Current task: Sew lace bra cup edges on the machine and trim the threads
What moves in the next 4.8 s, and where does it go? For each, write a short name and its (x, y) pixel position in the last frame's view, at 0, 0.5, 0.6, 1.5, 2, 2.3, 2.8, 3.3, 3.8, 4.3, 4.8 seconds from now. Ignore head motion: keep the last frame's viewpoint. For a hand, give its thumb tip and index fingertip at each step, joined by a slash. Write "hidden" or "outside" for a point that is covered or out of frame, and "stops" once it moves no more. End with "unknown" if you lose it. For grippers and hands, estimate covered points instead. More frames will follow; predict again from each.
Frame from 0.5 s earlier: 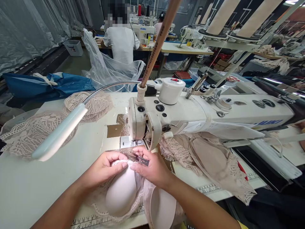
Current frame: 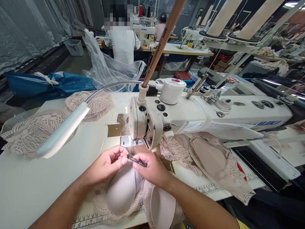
black thread snips: (138, 162) (137, 161) (137, 162) (144, 155) (143, 155) (140, 159) (140, 160) (140, 159) (140, 159) (139, 159) (142, 155)
pale pink pair of lace bra cups: (134, 192) (134, 192) (134, 192) (139, 184) (143, 183) (141, 178) (138, 171) (136, 168) (134, 167) (133, 166) (132, 163)
left hand: (129, 159)/(128, 160) (130, 163)/(127, 169) (130, 163)/(126, 170) (119, 154)/(112, 160) (133, 163)/(133, 155) (130, 161)/(134, 151) (127, 158)/(136, 148) (126, 154)/(136, 148) (128, 153)/(138, 149) (130, 152)/(139, 149) (125, 151)/(134, 144)
right hand: (132, 164)/(133, 169) (135, 164)/(132, 160) (134, 165)/(131, 161) (142, 157)/(143, 160) (146, 157)/(142, 156) (146, 160)/(138, 153) (145, 160)/(141, 158) (145, 158)/(143, 159) (145, 159)/(139, 152) (147, 159)/(138, 150) (145, 156)/(140, 154)

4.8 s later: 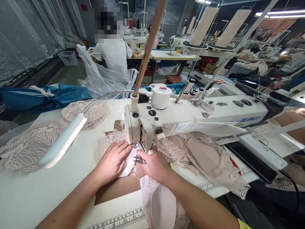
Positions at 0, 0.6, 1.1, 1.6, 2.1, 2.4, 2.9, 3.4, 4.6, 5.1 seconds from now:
black thread snips: (140, 160) (142, 160) (130, 165) (132, 164) (121, 164) (128, 167) (128, 168) (143, 167) hidden (193, 163)
pale pink pair of lace bra cups: (132, 169) (134, 199) (130, 205) (128, 203) (127, 202) (127, 202) (126, 203) (128, 206) hidden hidden
left hand: (123, 157)/(132, 149) (114, 169)/(118, 163) (116, 174)/(115, 169) (120, 172)/(115, 176) (120, 171)/(120, 176) (120, 173)/(122, 177) (121, 173)/(114, 182) (117, 171)/(115, 177) (26, 141)/(21, 146) unknown
right hand: (143, 161)/(138, 159) (138, 162)/(134, 161) (123, 172)/(122, 173) (124, 168)/(119, 164) (124, 167)/(118, 162) (122, 173)/(116, 167) (121, 172)/(116, 168) (137, 173)/(135, 168) (82, 134)/(73, 126) (189, 167)/(185, 161)

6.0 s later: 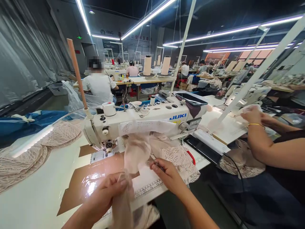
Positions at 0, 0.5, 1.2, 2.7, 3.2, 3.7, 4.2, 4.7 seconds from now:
black thread snips: (158, 165) (143, 161) (68, 204) (142, 167) stops
beige lace bra cup: (123, 200) (92, 196) (51, 190) (66, 183) (14, 209) stops
beige lace bra cup: (137, 154) (109, 187) outside (140, 196) outside outside (87, 219) (86, 204)
right hand: (151, 166)/(149, 170) (139, 163)/(133, 167) (56, 212)/(58, 220) (145, 202)/(139, 186) outside (97, 220)/(96, 222) (94, 205)/(98, 179) (97, 188)/(106, 194)

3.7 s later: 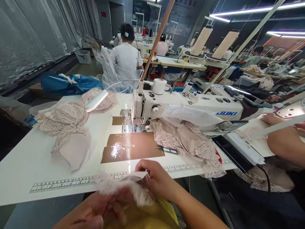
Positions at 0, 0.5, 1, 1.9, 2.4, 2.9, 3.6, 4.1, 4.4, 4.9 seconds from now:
beige lace bra cup: (126, 186) (131, 174) (131, 164) (128, 159) (123, 168) (126, 168) (98, 134) (122, 138) (123, 140) (122, 135)
left hand: (104, 213)/(120, 187) (127, 164)/(128, 170) (121, 148)/(125, 159) (112, 174)/(114, 151) (124, 167)/(125, 167) (128, 154)/(126, 162) (102, 127)/(100, 129) (136, 139)/(133, 145) (134, 137)/(137, 135) (132, 133)/(132, 137)
right hand: (139, 177)/(138, 178) (137, 166)/(135, 148) (140, 155)/(144, 161) (130, 160)/(133, 160) (128, 159)/(129, 162) (128, 156)/(128, 156) (150, 139)/(148, 141) (142, 142)/(139, 145) (142, 140)/(136, 139) (142, 139)/(135, 134)

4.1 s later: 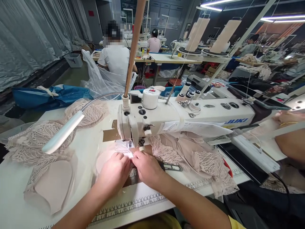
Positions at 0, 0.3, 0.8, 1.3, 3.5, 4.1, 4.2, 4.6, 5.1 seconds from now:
beige lace bra cup: (113, 160) (114, 162) (114, 156) (113, 152) hidden hidden hidden hidden hidden
beige lace bra cup: hidden hidden hidden hidden outside (124, 227) outside outside outside
beige bra cup with mesh lining: hidden hidden hidden hidden (43, 189) (37, 194) stops
left hand: (129, 161)/(128, 167) (127, 158)/(131, 152) (126, 152)/(126, 155) (123, 150)/(127, 149) (65, 204)/(62, 183) outside/(105, 216) outside outside outside/(103, 216)
right hand: (137, 162)/(134, 165) (137, 159)/(131, 157) (138, 158)/(129, 151) (138, 157)/(129, 151) (249, 221)/(221, 196) (156, 223)/(157, 226) outside outside (134, 212)/(129, 199)

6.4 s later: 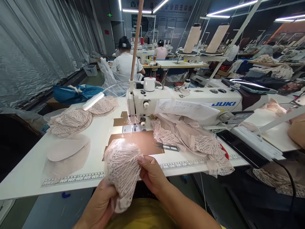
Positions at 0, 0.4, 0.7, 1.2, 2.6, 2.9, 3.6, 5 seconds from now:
beige lace bra cup: (122, 172) (130, 167) (125, 185) (128, 174) (126, 156) (125, 149) (123, 138) (121, 139)
left hand: (125, 187)/(130, 168) (105, 185)/(104, 179) (120, 184)/(120, 180) (122, 159)/(121, 168) (113, 139)/(114, 145) unknown
right hand: (139, 156)/(137, 164) (137, 163)/(140, 167) (123, 176)/(124, 178) (129, 157)/(132, 161) (135, 138)/(135, 140) (144, 135)/(140, 135) (139, 139)/(136, 139) (140, 138)/(134, 136)

